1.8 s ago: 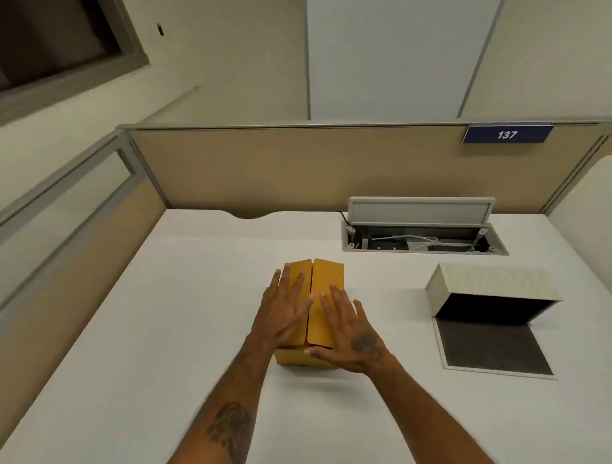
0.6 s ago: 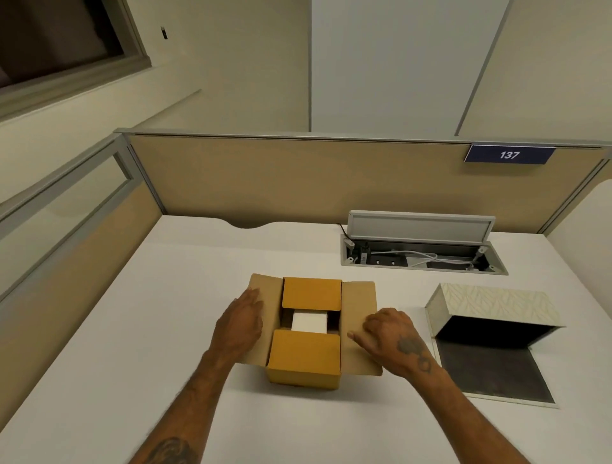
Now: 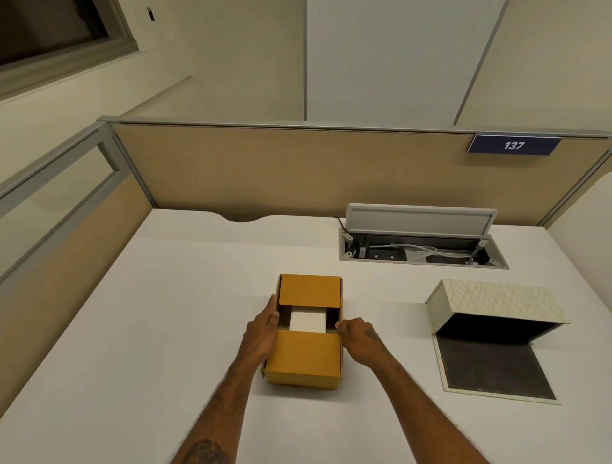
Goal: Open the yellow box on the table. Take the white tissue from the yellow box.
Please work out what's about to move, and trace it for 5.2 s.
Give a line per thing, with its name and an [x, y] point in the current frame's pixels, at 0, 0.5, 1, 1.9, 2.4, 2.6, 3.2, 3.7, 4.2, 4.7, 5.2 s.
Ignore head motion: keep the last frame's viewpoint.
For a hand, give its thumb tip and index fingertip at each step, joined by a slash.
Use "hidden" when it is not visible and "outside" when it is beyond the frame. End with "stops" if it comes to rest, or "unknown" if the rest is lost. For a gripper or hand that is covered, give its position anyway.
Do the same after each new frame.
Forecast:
stack of white tissues: [308, 321] [308, 321] [308, 321] [308, 321] [308, 321] [308, 321] [304, 326] [304, 325] [299, 326] [298, 324] [307, 285]
left hand: [276, 308]/[272, 293] [288, 320]/[267, 298] [299, 378]/[297, 322] [287, 392]/[289, 371] [286, 402]/[287, 385] [304, 351]/[292, 326] [278, 323]/[266, 293] [280, 325]/[267, 296] [279, 324]/[265, 295] [274, 321]/[266, 297] [263, 286]/[282, 291]
right hand: [339, 320]/[345, 342] [338, 316]/[349, 318] [333, 303]/[329, 280] [330, 281]/[329, 278] [337, 282]/[329, 280] [322, 281]/[324, 258] [299, 319]/[324, 319] [295, 324]/[309, 326] [289, 322]/[310, 324] [293, 312]/[305, 315] [309, 267]/[319, 272]

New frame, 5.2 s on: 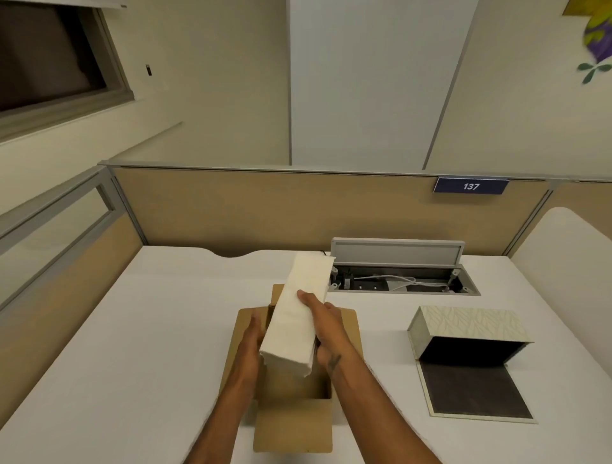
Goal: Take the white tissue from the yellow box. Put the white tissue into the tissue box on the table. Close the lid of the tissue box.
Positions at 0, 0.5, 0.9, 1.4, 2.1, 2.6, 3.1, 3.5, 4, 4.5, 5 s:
stack of white tissues: [297, 312] [371, 300] [485, 338] [543, 377] [509, 379] [491, 371] [486, 370] stops
left hand: [256, 315]/[274, 320] [332, 314]/[338, 312] [451, 349]/[428, 337] [470, 347]/[451, 356] [456, 359]/[456, 373] [445, 360]/[432, 355] [442, 360]/[429, 358] [435, 360]/[422, 356] [434, 360]/[420, 356] [435, 314]/[411, 303] [444, 333]/[426, 314]
right hand: [299, 296]/[308, 301] [370, 281]/[381, 292] [507, 307]/[513, 319] [599, 366]/[583, 368] [556, 374]/[541, 382] [533, 367]/[518, 371] [531, 367]/[512, 370] [531, 367]/[513, 367] [530, 366]/[512, 368] [528, 319]/[523, 310] [520, 340]/[518, 313]

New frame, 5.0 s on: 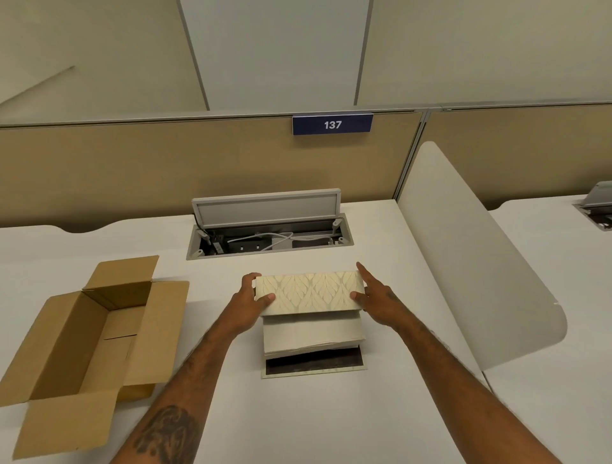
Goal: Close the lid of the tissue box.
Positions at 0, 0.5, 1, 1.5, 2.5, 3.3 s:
cream patterned tissue box: [311, 309] [312, 309] [311, 310] [311, 310] [314, 327] [314, 335]
left hand: [273, 296]/[261, 277] [278, 314]/[244, 296] [289, 370]/[270, 335] [283, 365]/[267, 332] [281, 354]/[270, 311] [275, 379]/[266, 334]
right hand: [350, 293]/[357, 264] [352, 294]/[356, 268] [352, 293]/[355, 269] [353, 295]/[354, 269] [362, 341]/[358, 310] [357, 371]/[363, 333]

